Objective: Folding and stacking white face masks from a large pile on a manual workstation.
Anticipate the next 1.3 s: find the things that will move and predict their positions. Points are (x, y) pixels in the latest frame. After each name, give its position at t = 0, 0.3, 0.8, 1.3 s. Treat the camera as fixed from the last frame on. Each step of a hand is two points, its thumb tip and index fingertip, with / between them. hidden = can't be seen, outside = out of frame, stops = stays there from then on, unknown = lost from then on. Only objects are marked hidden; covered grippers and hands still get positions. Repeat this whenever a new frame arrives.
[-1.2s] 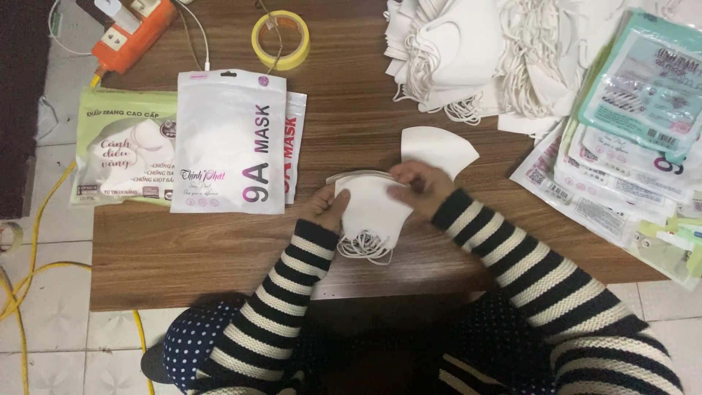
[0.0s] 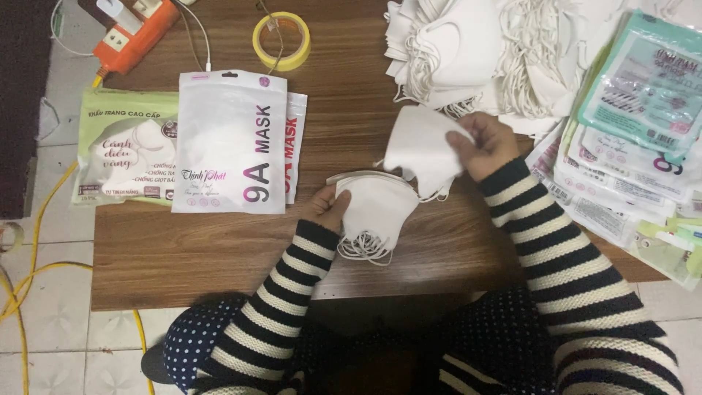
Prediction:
white folded face mask: (426, 147) (382, 204) (376, 209) (376, 211)
right hand: (448, 133)/(451, 126) (399, 186)/(399, 180) (387, 196)/(389, 192) (443, 158)/(453, 123)

